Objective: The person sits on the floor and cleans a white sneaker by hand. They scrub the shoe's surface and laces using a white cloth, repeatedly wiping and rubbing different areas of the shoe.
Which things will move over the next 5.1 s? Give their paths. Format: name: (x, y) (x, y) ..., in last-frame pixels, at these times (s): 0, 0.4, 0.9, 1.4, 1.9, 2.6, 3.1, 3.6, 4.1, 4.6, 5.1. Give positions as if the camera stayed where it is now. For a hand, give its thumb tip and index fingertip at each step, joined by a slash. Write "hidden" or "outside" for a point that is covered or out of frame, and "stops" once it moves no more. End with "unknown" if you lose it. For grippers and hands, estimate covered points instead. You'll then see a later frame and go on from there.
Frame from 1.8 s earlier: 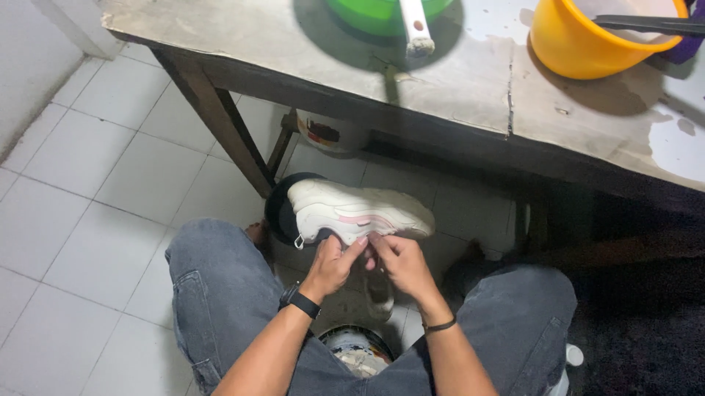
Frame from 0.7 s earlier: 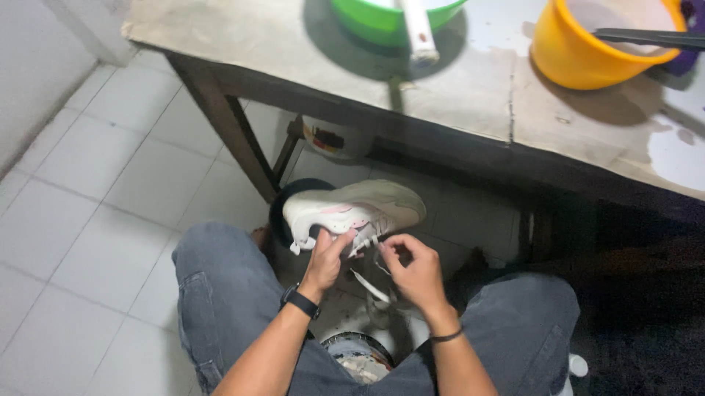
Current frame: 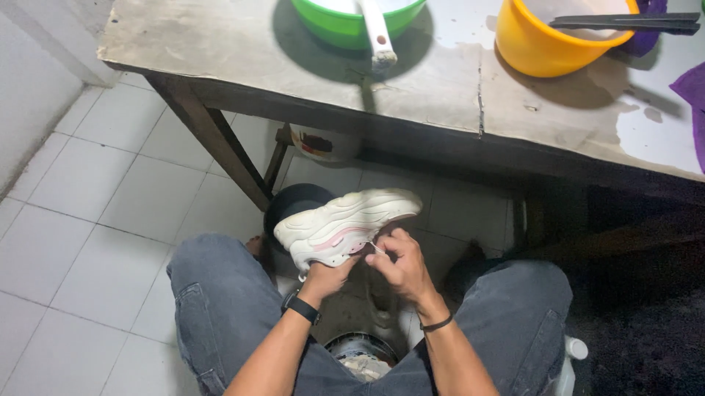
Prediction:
white sneaker with pink stripe: (344, 225) (343, 216) (352, 222) (308, 202) (308, 201) (346, 223) (339, 222) (333, 219) (344, 224) (339, 223) (331, 221)
white shoelace: (373, 246) (370, 252) (361, 257) (372, 226) (356, 264) (367, 251) stops
left hand: (357, 256)/(356, 243) (345, 241)/(343, 250) (335, 244)/(335, 257) (308, 227)/(305, 216) (303, 224)/(301, 217) (360, 243)/(348, 245) (350, 232)/(337, 225) (345, 226)/(333, 224) (353, 242)/(343, 244) (352, 233)/(339, 237) (347, 229)/(332, 237)
right hand: (367, 258)/(377, 261) (358, 270)/(376, 277) (361, 271)/(359, 285) (455, 218)/(424, 206) (387, 264)/(396, 259) (367, 241)/(370, 245) (359, 250)/(367, 255) (361, 265)/(376, 290) (360, 248)/(369, 272) (363, 253)/(373, 288) (374, 256)/(381, 280)

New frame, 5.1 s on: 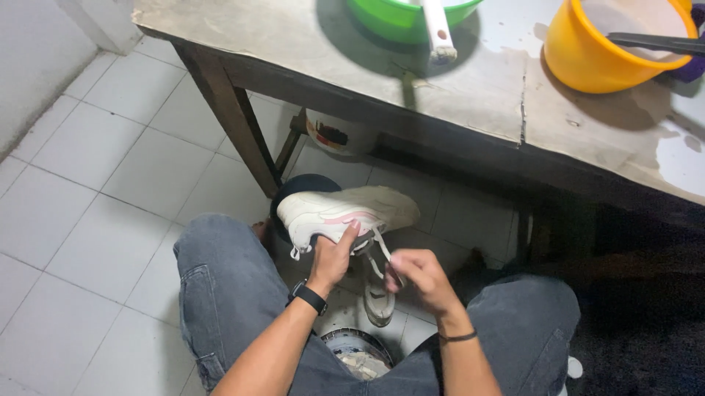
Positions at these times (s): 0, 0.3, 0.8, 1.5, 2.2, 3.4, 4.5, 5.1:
white sneaker with pink stripe: (346, 215) (345, 217) (352, 223) (357, 221) (359, 227) (353, 213) (340, 199) (356, 216)
white shoelace: (382, 246) (383, 255) (384, 245) (382, 248) (394, 250) (400, 246) (386, 247) (386, 241)
left hand: (363, 225)/(344, 231) (368, 224)/(349, 231) (381, 251)/(364, 239) (382, 244)/(361, 220) (390, 254)/(373, 231) (358, 226)/(342, 220) (337, 211)/(327, 198) (372, 227)/(365, 227)
right hand: (389, 255)/(395, 280) (391, 246)/(380, 269) (389, 241)/(391, 239) (386, 243)/(385, 246) (387, 251)/(395, 255) (415, 260)/(408, 280) (406, 240)/(411, 235) (368, 255)/(390, 256)

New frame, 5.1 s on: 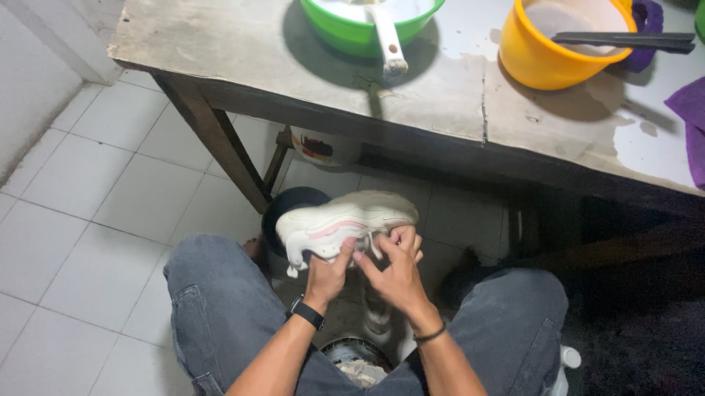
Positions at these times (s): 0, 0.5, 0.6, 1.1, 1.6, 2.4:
white sneaker with pink stripe: (344, 223) (329, 214) (325, 216) (331, 227) (324, 216) (345, 213)
white shoelace: (373, 245) (450, 290) (449, 294) (379, 246) (391, 296) (371, 252)
left hand: (359, 233)/(353, 234) (331, 222)/(327, 239) (331, 223)/(328, 242) (351, 243)/(338, 274) (332, 222)/(328, 251) (350, 232)/(339, 229)
right hand: (356, 260)/(379, 259) (559, 349)/(583, 293) (542, 329)/(568, 279) (365, 243)/(379, 245) (437, 264)/(445, 282) (376, 267)/(387, 281)

